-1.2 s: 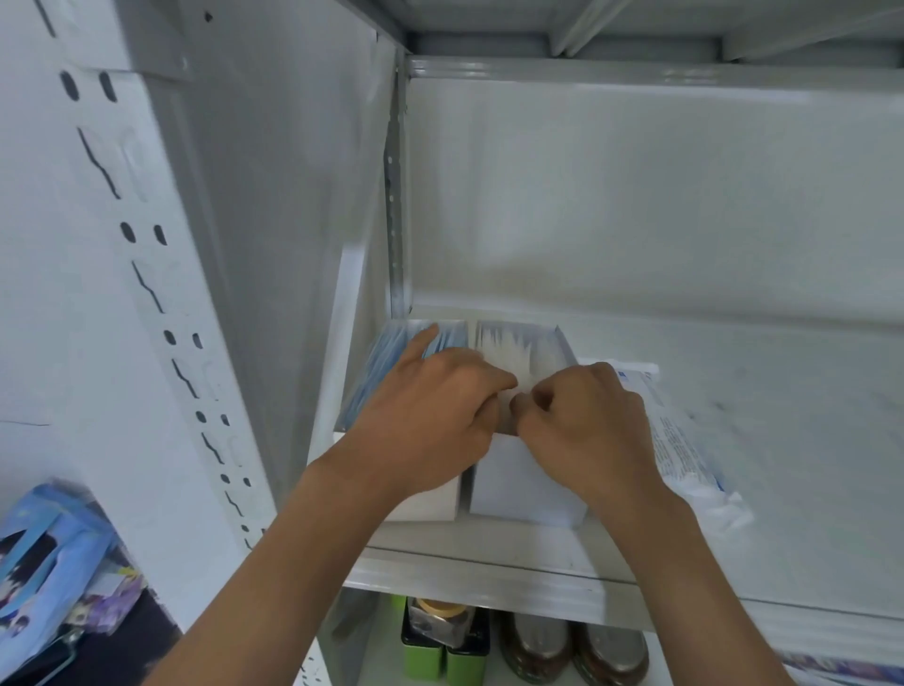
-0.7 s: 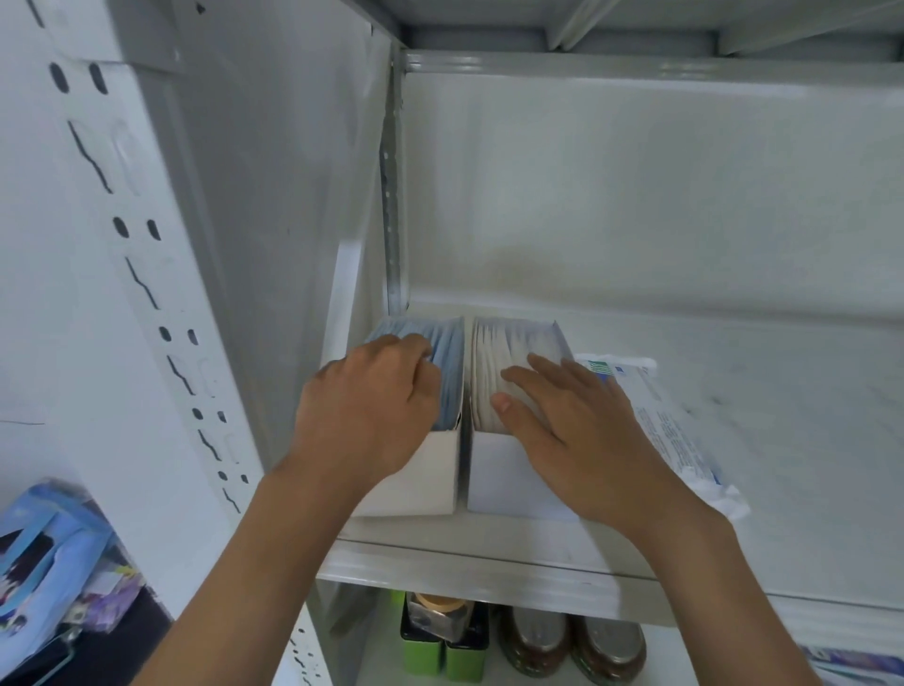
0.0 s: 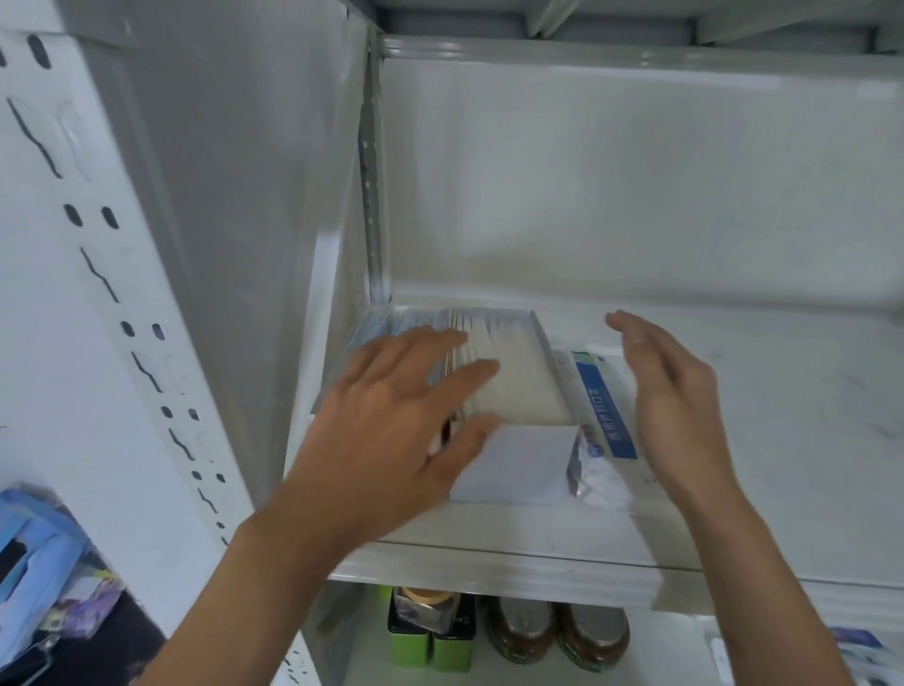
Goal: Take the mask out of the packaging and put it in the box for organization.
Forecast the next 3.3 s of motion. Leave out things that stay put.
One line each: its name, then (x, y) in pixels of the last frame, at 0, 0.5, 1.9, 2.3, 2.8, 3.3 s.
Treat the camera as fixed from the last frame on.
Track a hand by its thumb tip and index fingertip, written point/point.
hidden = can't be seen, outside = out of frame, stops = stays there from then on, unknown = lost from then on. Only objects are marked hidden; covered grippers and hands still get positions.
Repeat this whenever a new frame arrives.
white and blue plastic mask package: (605, 424) (615, 426) (594, 426) (590, 427) stops
left hand: (482, 412)/(481, 365) (467, 464)/(465, 427) (456, 458)/(446, 395) (454, 474)/(445, 412) (458, 480)/(458, 426) (470, 406)/(456, 380)
right hand: (631, 334)/(604, 316) (625, 413)/(635, 395) (612, 420)/(604, 383) (607, 431)/(604, 395) (613, 432)/(606, 397) (595, 446)/(594, 396)

